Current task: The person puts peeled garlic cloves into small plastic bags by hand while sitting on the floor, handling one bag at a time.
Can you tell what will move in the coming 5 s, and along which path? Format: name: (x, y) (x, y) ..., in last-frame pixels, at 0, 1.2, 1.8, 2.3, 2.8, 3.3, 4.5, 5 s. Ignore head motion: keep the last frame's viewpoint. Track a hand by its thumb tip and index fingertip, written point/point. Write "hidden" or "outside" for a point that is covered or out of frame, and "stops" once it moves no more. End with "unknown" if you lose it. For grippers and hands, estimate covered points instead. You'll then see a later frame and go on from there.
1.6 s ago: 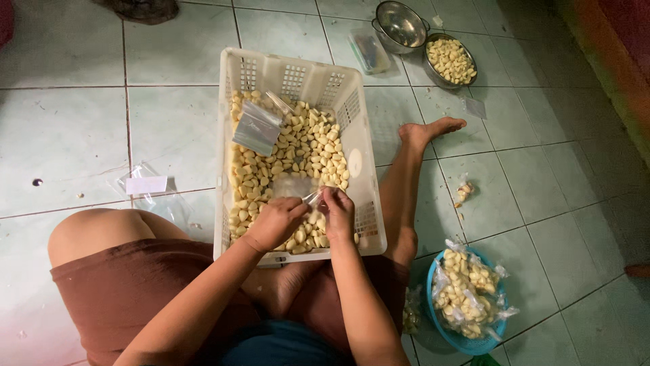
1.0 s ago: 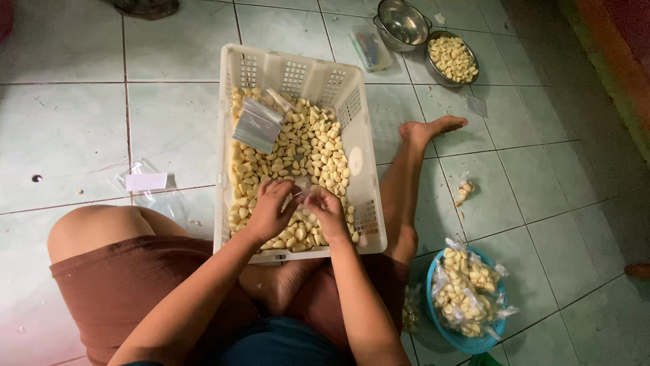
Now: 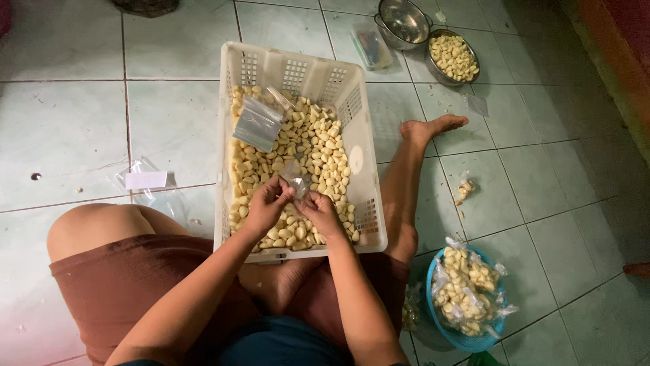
small clear plastic bag: (297, 182) (301, 193) (303, 192) (283, 194) (242, 170) (247, 172) (292, 191) (289, 197)
left hand: (296, 188)/(291, 196) (299, 200)/(301, 205) (302, 205)/(301, 203) (263, 210)/(274, 206) (243, 192)/(245, 189) (248, 191)/(250, 187) (280, 211)/(282, 209) (276, 209)/(288, 209)
right hand: (290, 201)/(305, 209) (304, 204)/(310, 188) (294, 201)/(299, 203) (293, 195)/(288, 187) (248, 240)/(247, 206) (241, 221)/(249, 206) (301, 190)/(301, 177) (300, 195)/(292, 180)

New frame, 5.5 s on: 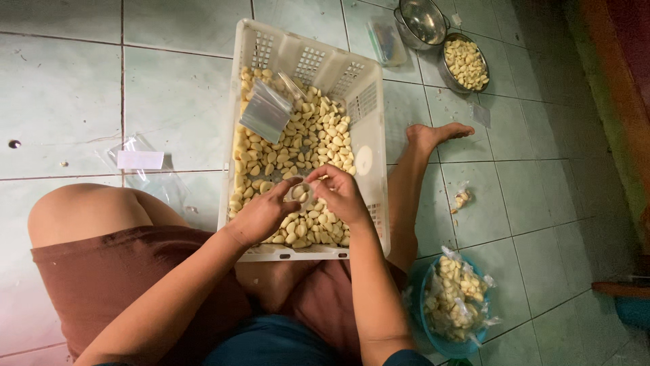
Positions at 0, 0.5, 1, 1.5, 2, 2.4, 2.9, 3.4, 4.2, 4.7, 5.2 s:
small clear plastic bag: (301, 195) (299, 194) (301, 207) (298, 205) (301, 202) (296, 199) (291, 202) (295, 195) (276, 194) (269, 193) (267, 191)
left hand: (286, 209)/(298, 209) (283, 212)/(296, 215) (285, 214)/(286, 221) (289, 214)/(289, 220) (278, 207)/(284, 214) (281, 214)/(288, 211) (278, 213)/(289, 216) (280, 209)/(290, 208) (270, 200)/(276, 183) (274, 197)/(260, 198) (266, 199)/(263, 199)
right hand: (313, 184)/(310, 175) (311, 194)/(314, 195) (305, 203)/(306, 201) (305, 201)/(306, 199) (308, 197)/(310, 195) (312, 191)/(313, 194) (300, 177)/(299, 185) (323, 175)/(316, 175) (285, 244)/(283, 199) (292, 247)/(290, 204) (300, 210)/(294, 197)

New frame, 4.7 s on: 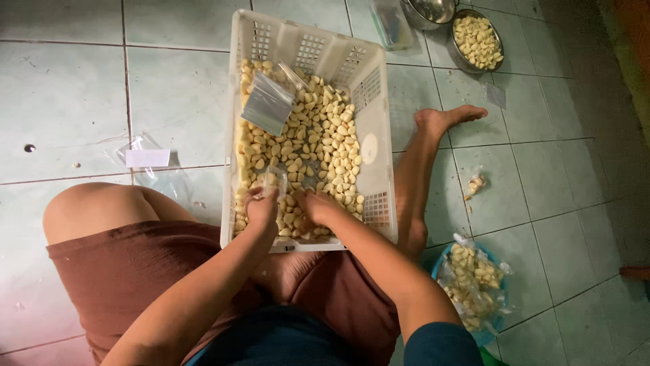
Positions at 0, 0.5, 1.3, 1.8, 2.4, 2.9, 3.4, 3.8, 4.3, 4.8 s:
small clear plastic bag: (272, 186) (270, 184) (267, 185) (267, 188) (274, 184) (276, 180) (287, 178) (283, 178) (278, 179) (283, 182)
handful of peeled garlic cloves: hidden (305, 188) (281, 177) (274, 179) (279, 182) (274, 179) hidden hidden hidden hidden
left hand: (277, 189)/(263, 191) (270, 192)/(267, 192) (262, 187)/(262, 182) (259, 187)/(259, 180) (259, 189)/(262, 177) (264, 186)/(264, 175) (269, 175)/(273, 170) (267, 173)/(272, 168) (264, 171)/(270, 165) (268, 178)/(273, 171)
right hand: (297, 238)/(294, 196) (302, 201)/(297, 188) (272, 191)/(272, 175) (277, 179)/(268, 169) (280, 172)/(281, 167) (287, 174)/(291, 176) (308, 177)/(302, 170) (288, 181)/(277, 163) (291, 172)/(285, 163) (293, 182)/(297, 182)

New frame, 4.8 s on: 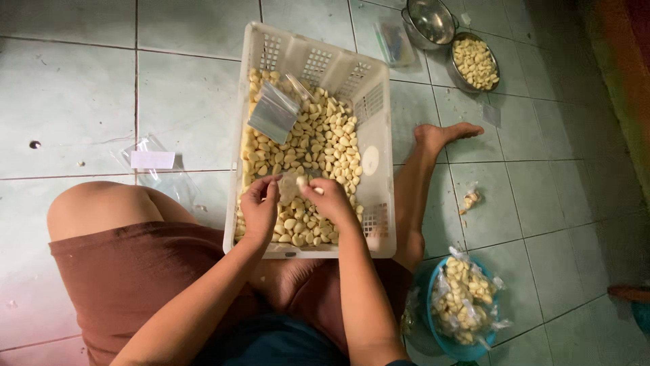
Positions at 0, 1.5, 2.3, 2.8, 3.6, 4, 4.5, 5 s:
small clear plastic bag: (288, 188) (291, 194) (295, 171) (290, 195) (283, 229) (299, 213) (318, 254) (300, 249)
left hand: (274, 183)/(280, 177) (284, 180)/(288, 178) (306, 188)/(293, 145) (295, 231)/(304, 227) (294, 236)/(315, 246) (296, 243)/(293, 257) (298, 258)/(308, 243) (303, 247)/(298, 246)
right hand: (298, 188)/(302, 188) (297, 193)/(293, 182) (314, 179)/(313, 183) (302, 279)/(307, 234) (299, 279)/(310, 283) (327, 271)/(329, 276) (321, 234)/(321, 235) (310, 237)/(303, 232)

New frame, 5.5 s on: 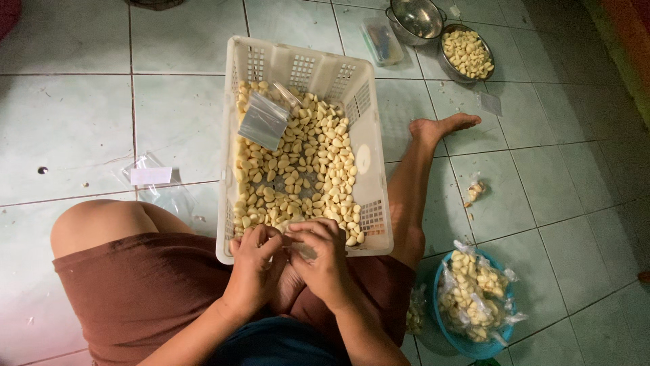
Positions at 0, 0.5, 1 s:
left hand: (280, 251)/(288, 246) (275, 239)/(277, 231) (301, 239)/(297, 241)
right hand: (286, 249)/(286, 232) (285, 243)/(279, 245) (308, 241)/(301, 238)

